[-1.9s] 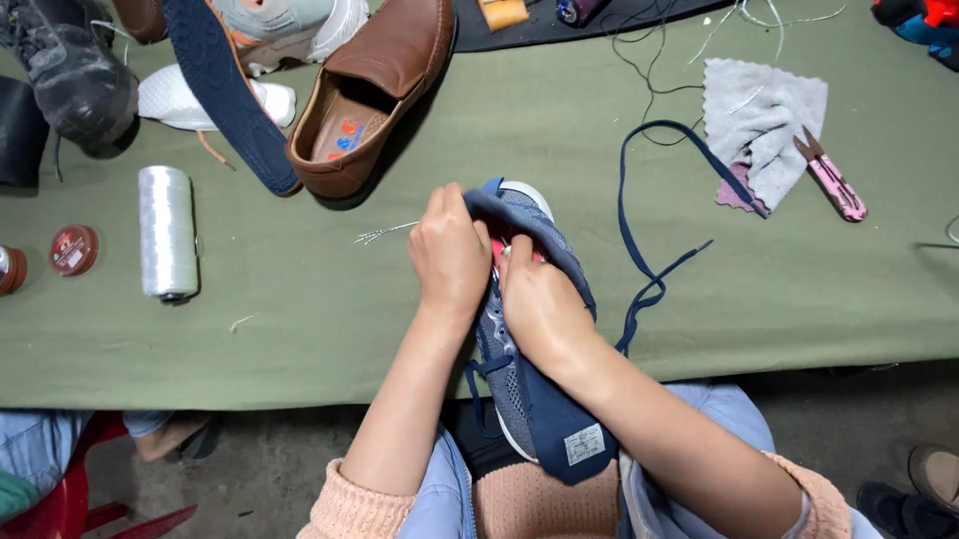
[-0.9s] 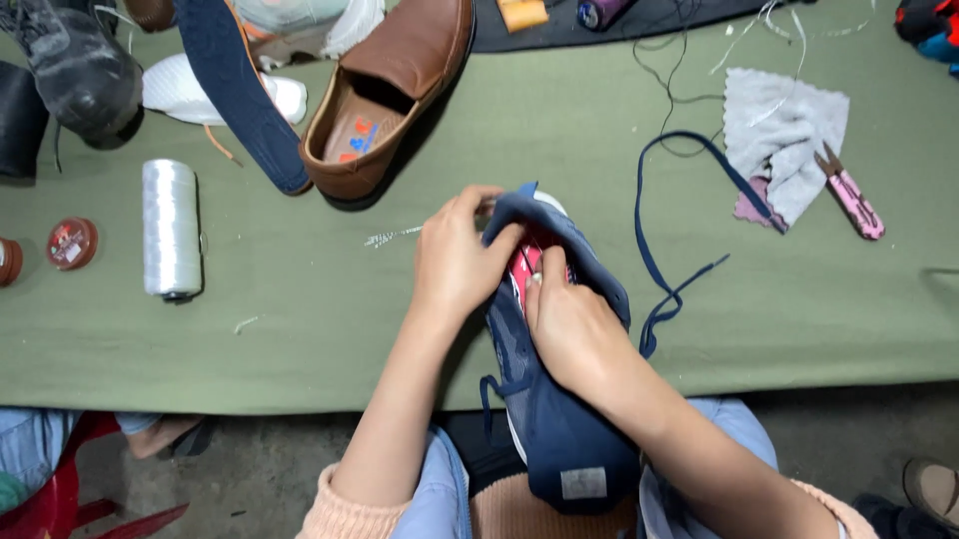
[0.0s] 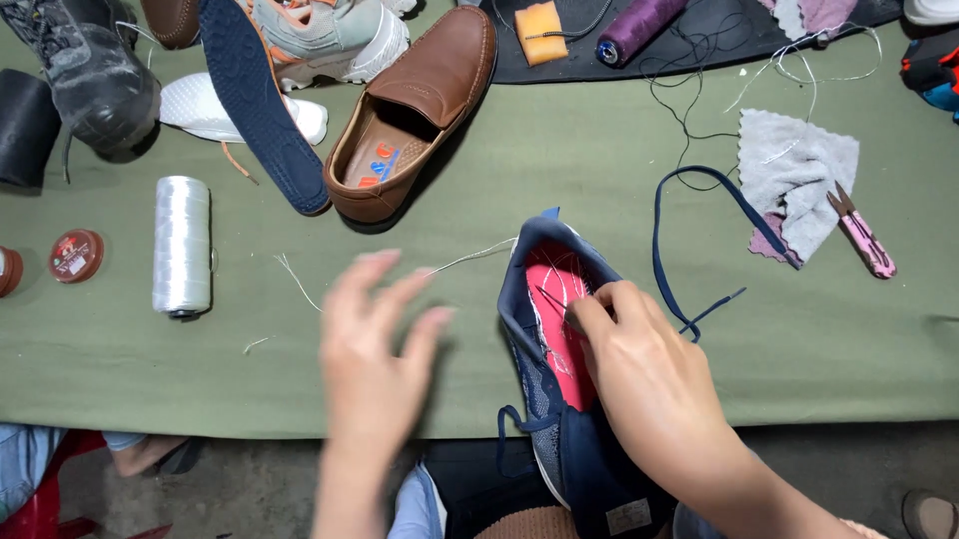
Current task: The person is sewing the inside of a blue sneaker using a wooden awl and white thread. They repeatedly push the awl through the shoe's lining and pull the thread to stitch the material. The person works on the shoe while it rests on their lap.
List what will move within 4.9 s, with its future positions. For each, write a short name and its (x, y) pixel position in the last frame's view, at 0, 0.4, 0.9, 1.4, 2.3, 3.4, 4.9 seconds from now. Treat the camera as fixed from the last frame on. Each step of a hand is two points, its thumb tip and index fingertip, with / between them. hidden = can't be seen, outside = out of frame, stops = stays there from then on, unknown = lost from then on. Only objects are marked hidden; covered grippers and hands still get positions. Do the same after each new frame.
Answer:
wooden-handled awl: (569, 313) (592, 326) (604, 287) (592, 266) (588, 268) (549, 219) (590, 264)
white thread strand: (447, 265) (447, 265) (447, 265) (447, 265) (447, 265) (447, 265) (399, 287)
left hand: (439, 310)/(428, 278) (499, 321)/(524, 287) (517, 304)/(535, 279) (540, 312)/(533, 272) (547, 311)/(535, 273) (540, 312)/(530, 279) (507, 254)/(517, 243)
right hand: (614, 354)/(586, 323) (592, 346)/(587, 317) (606, 292)/(623, 281) (589, 269)/(605, 258) (589, 269)/(608, 271) (516, 221)/(549, 215) (585, 270)/(625, 268)

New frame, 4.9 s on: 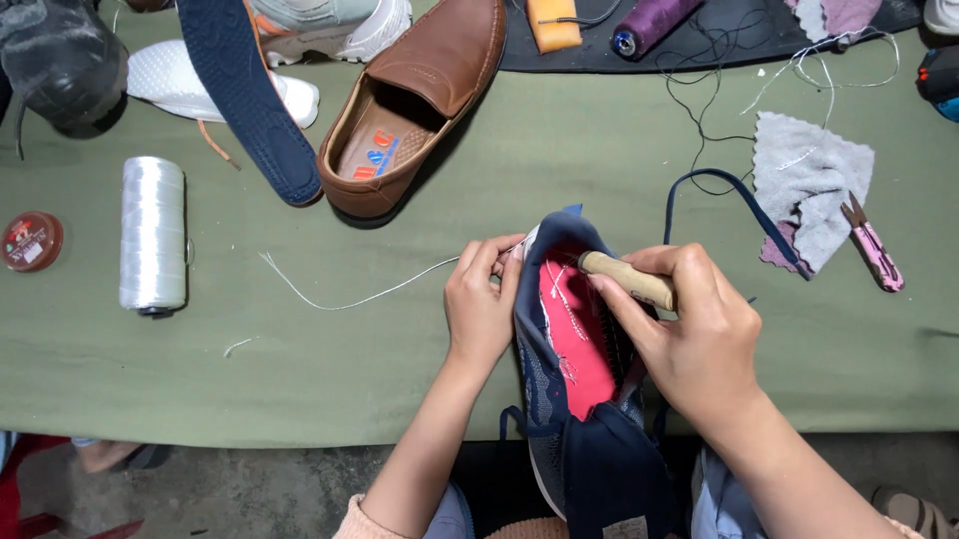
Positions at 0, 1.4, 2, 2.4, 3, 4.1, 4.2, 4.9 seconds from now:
right hand: (604, 277)/(648, 277) (615, 279)/(644, 291) (623, 279)/(652, 298) (624, 278)/(653, 298) (627, 276)/(658, 296) (629, 279)/(658, 296) (625, 280)/(657, 294) (619, 285)/(654, 299)

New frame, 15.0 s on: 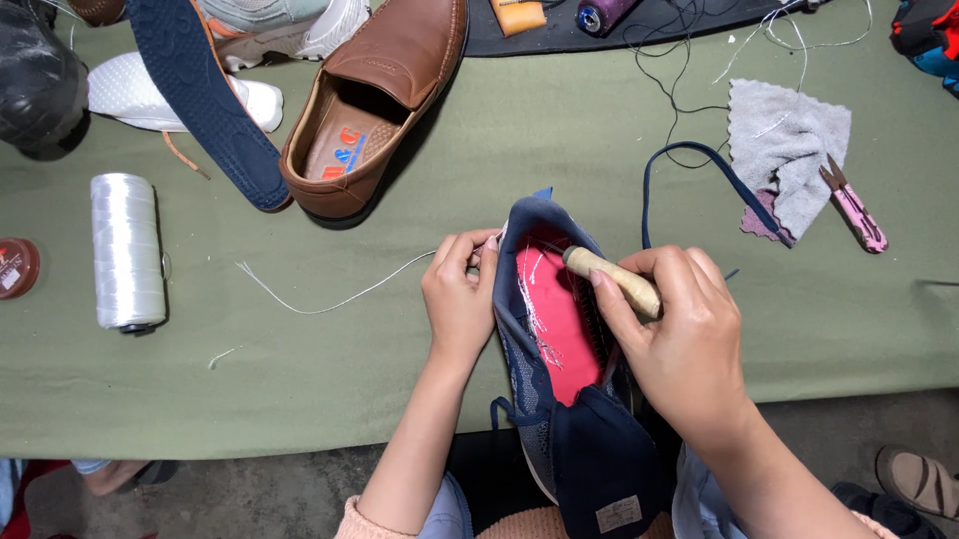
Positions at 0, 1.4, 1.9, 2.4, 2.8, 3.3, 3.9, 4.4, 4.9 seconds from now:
wooden-handled awl: (593, 269) (634, 297) (721, 236) (728, 231) stops
white thread strand: (382, 281) (379, 284) (381, 281) (386, 278) (388, 275) (387, 281) (375, 262) (390, 271) (394, 279)
left hand: (489, 243)/(503, 239) (488, 243)/(502, 241) (490, 241)/(502, 237) (492, 244)/(502, 233) (494, 249)/(496, 255) (446, 264)/(468, 268) (499, 228)/(518, 205) (503, 229)/(495, 235) (493, 249)/(507, 261)
right hand: (604, 273)/(628, 282) (655, 301)/(665, 302) (734, 249)/(790, 204) (532, 290)/(527, 273) (527, 281)/(537, 243) (548, 283)/(552, 279) (541, 267)/(550, 268) (530, 269)/(535, 267) (536, 280)/(528, 281)

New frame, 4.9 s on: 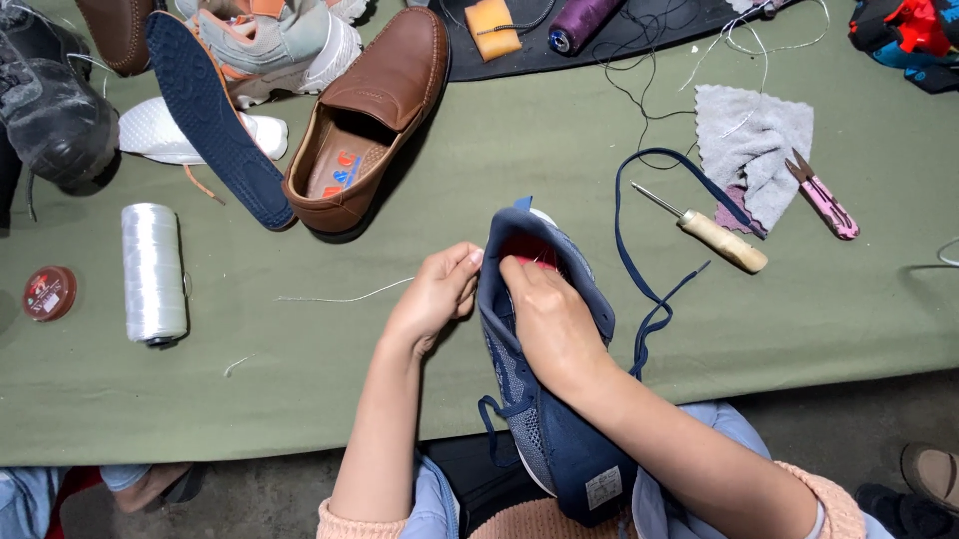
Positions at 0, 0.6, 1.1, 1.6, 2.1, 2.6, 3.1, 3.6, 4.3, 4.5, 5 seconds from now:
white thread strand: (387, 287) (406, 297) (407, 299) (416, 300) (365, 318) (381, 308) (387, 316) (390, 312) (390, 315) (394, 314) (397, 311)
left hand: (479, 257)/(492, 267) (467, 254)/(480, 267) (454, 259)/(465, 271) (405, 316)/(411, 311) (455, 267)/(474, 235) (477, 243)/(480, 236) (480, 242)/(482, 241) (483, 233)/(492, 239) (492, 229)/(497, 222) stops
right hand: (517, 283)/(510, 285) (521, 286)/(505, 284) (522, 289)/(501, 283) (535, 312)/(525, 319) (522, 302)/(506, 267) (501, 278)/(512, 261) (514, 269)/(515, 272) (528, 266)/(527, 266) (514, 275)/(516, 256) (515, 277)/(516, 255) (516, 274)/(516, 247)

